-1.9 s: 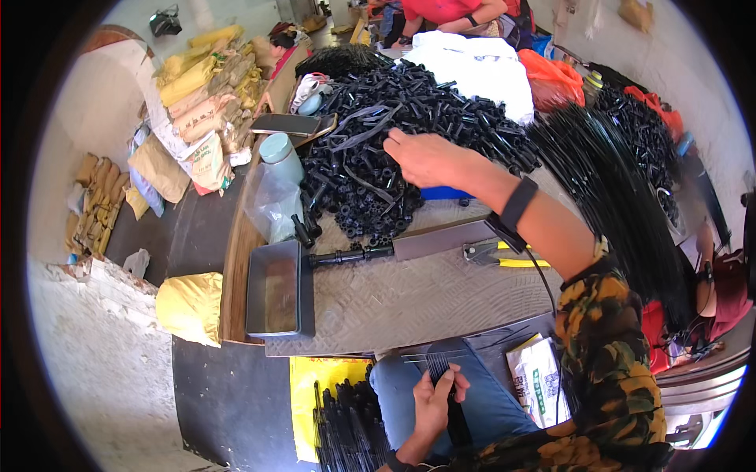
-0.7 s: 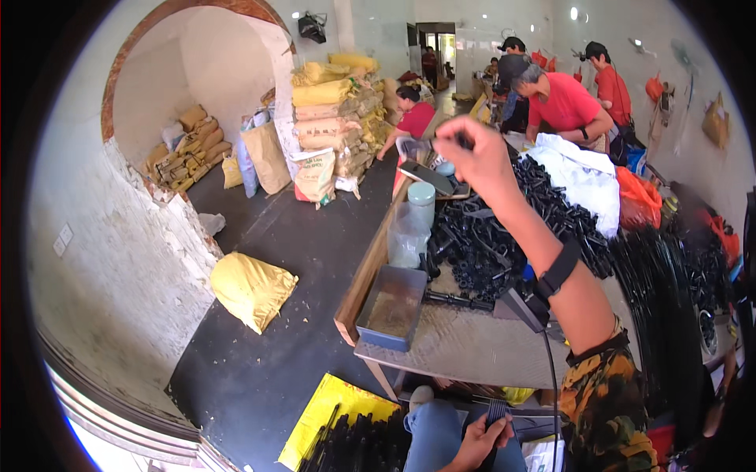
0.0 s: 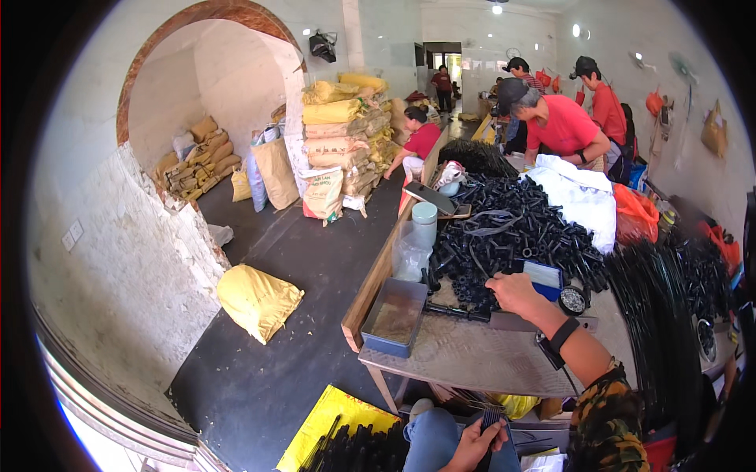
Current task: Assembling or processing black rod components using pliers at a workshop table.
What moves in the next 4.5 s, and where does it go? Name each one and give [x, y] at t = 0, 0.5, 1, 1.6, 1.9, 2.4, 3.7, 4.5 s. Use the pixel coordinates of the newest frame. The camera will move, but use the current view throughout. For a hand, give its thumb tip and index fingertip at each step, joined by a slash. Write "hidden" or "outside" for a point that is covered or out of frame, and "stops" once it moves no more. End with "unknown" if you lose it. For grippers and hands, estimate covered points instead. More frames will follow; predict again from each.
bundle of black umbrella ribs: [486, 451] [484, 461] [488, 465] [486, 467] [486, 469] [483, 467] stops
black plastic runner tube: hidden hidden hidden [491, 286] [492, 278] [514, 267] hidden [509, 271]
right hand: [497, 293]/[492, 288] [491, 299]/[487, 296] [484, 307]/[481, 301] [495, 290]/[493, 282] [493, 283]/[493, 279] [512, 274]/[510, 272] [504, 266]/[500, 261] [508, 285]/[505, 280]

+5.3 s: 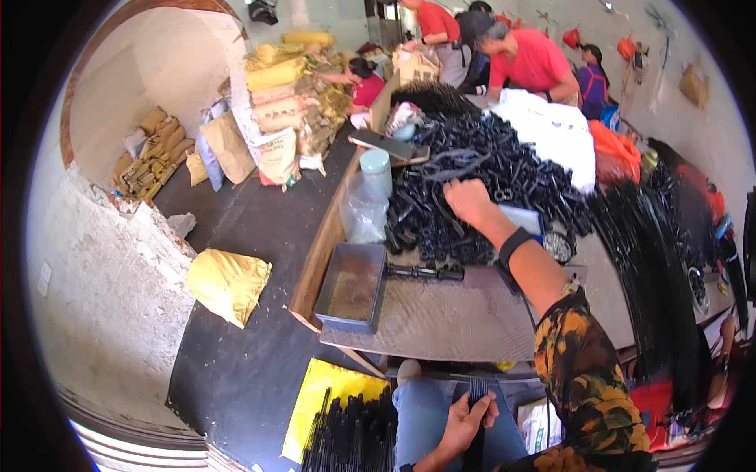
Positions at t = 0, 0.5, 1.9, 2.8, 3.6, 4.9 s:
bundle of black umbrella ribs: [475, 437] [478, 434] [487, 442] [487, 439] [489, 445] [498, 448]
black plastic runner tube: [505, 224] [523, 227] [511, 372] [547, 359] [530, 352] [496, 374]
left hand: [487, 399]/[492, 397] [489, 391]/[492, 388] [496, 390]/[503, 386] [477, 390]/[490, 393] [486, 399]/[486, 400] [491, 418]/[482, 398]
right hand: [453, 196]/[453, 193] [512, 235]/[514, 226] [504, 380]/[498, 370] [540, 356]/[539, 346] [521, 355]/[514, 346] [482, 380]/[484, 375]

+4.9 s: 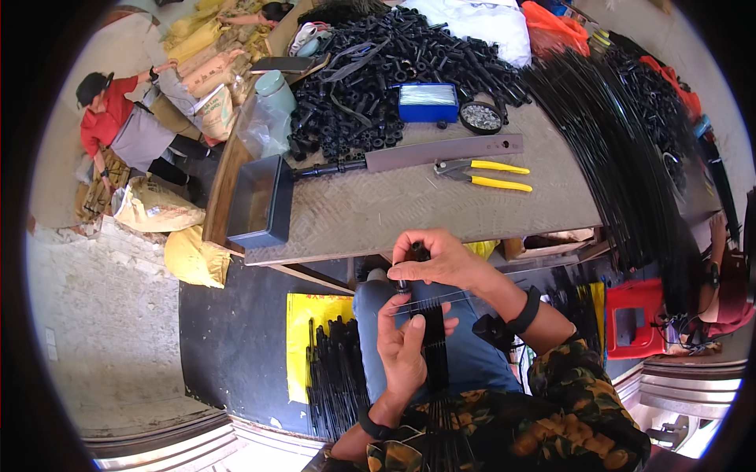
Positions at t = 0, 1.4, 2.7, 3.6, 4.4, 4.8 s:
bundle of black umbrella ribs: [436, 354] [432, 356] [429, 346] [422, 348] [418, 351] [416, 356]
black plastic runner tube: [411, 264] [403, 281] [448, 311] [437, 314] [428, 307] [426, 316]
left hand: [418, 318]/[407, 296] [414, 315]/[408, 307] [412, 302]/[405, 292] [403, 306]/[396, 296] [390, 312]/[379, 302] [382, 315]/[373, 306]
right hand: [392, 273]/[399, 268] [376, 295]/[402, 286] [440, 278]/[432, 274] [429, 279]/[422, 279] [404, 314]/[402, 309] [398, 322]/[401, 320]

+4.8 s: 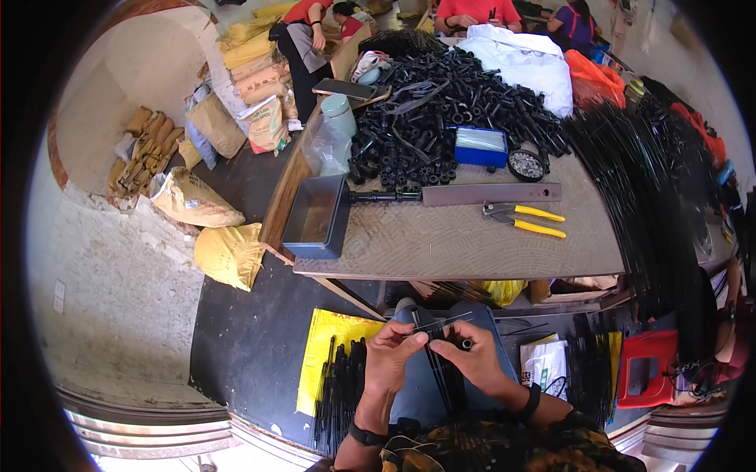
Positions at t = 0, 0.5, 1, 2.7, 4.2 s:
black plastic runner tube: [461, 342] [450, 343] [450, 351] [432, 296] [408, 312]
left hand: [420, 337]/[413, 328] [412, 340]/[413, 328] [412, 352]/[422, 342] [438, 333]/[442, 319] [411, 340]/[418, 323]
right hand: [434, 345]/[437, 343] [430, 347]/[430, 345] [430, 360]/[427, 357] [427, 312]/[422, 277] [425, 345]/[447, 305]

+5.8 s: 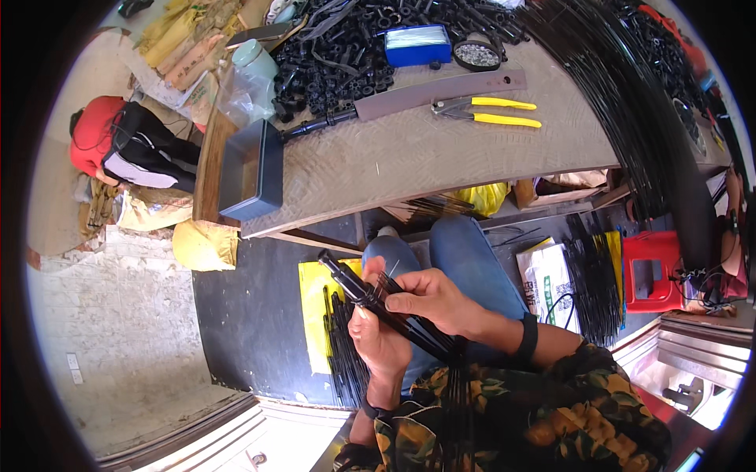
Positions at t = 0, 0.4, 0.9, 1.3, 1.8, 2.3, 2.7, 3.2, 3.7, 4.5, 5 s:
bundle of black umbrella ribs: [425, 336] [406, 323] [399, 324] [365, 332] [388, 333] [376, 332] [376, 333] [387, 330] [384, 332] [382, 341] [385, 349]
black plastic runner tube: [345, 277] [390, 252] [368, 266] [318, 292] [341, 286] [341, 283] [343, 284] [352, 287] [340, 288] [343, 306] [355, 321]
left hand: [361, 317]/[366, 267] [353, 294]/[382, 250] [375, 296]/[360, 275] [331, 313]/[321, 304] [365, 310]/[341, 292] [358, 306]/[346, 294] [353, 307]/[341, 301] [366, 307]/[363, 294] [357, 306]/[352, 295] [359, 324]/[349, 305] [368, 338]/[355, 317]
right hand: [389, 301]/[384, 308] [399, 294]/[392, 291] [382, 297]/[384, 288] [349, 314]/[347, 302] [362, 307]/[365, 304] [366, 308]/[368, 296] [365, 311]/[365, 304] [376, 309]/[377, 308] [373, 315]/[374, 304] [369, 325]/[373, 319] [374, 334]/[373, 308]

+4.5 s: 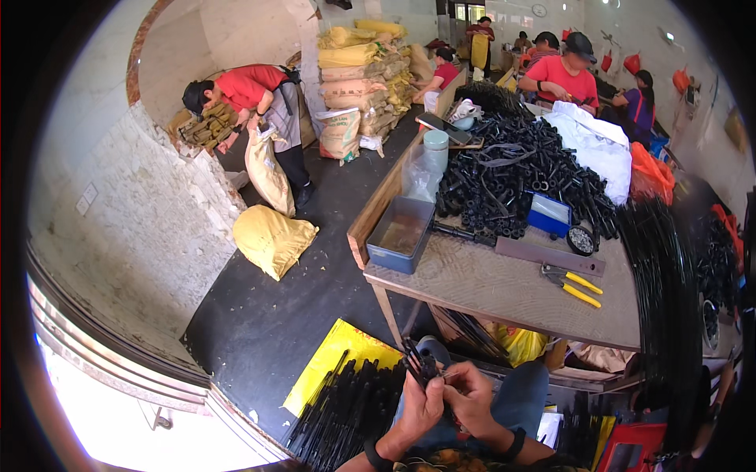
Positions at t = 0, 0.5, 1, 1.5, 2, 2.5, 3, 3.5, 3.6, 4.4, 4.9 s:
bundle of black umbrella ribs: [442, 401] [441, 408] [434, 415] [468, 385] [448, 386] [441, 390] [435, 404] [450, 407] [452, 406] [453, 398] [454, 412]
black plastic runner tube: [428, 363] [430, 378] [426, 394] [474, 356] [440, 354] [436, 365] [425, 388] [443, 401] [447, 399] [451, 387] [459, 404]
yellow-handled pliers: [571, 281] [571, 281] [571, 281] [571, 281] [567, 277] [539, 335] [514, 358] [516, 367] [519, 369] [519, 383] [524, 405]
left hand: [439, 380]/[434, 364] [440, 392]/[436, 374] [454, 408]/[439, 389] [482, 374]/[471, 357] [456, 368]/[454, 368] [453, 376]/[449, 374] [448, 394]/[446, 387] [467, 404]/[463, 393] [471, 405]/[465, 393] [469, 395]/[466, 385] [478, 419]/[484, 387]
right hand: [436, 387]/[440, 384] [436, 395]/[445, 377] [436, 405]/[438, 389] [582, 302]/[592, 295] [569, 293]/[578, 281] [544, 351]/[542, 338] [519, 359]/[512, 342] [518, 374]/[511, 358] [524, 375]/[517, 360] [516, 378]/[519, 373] [535, 412]/[524, 401]

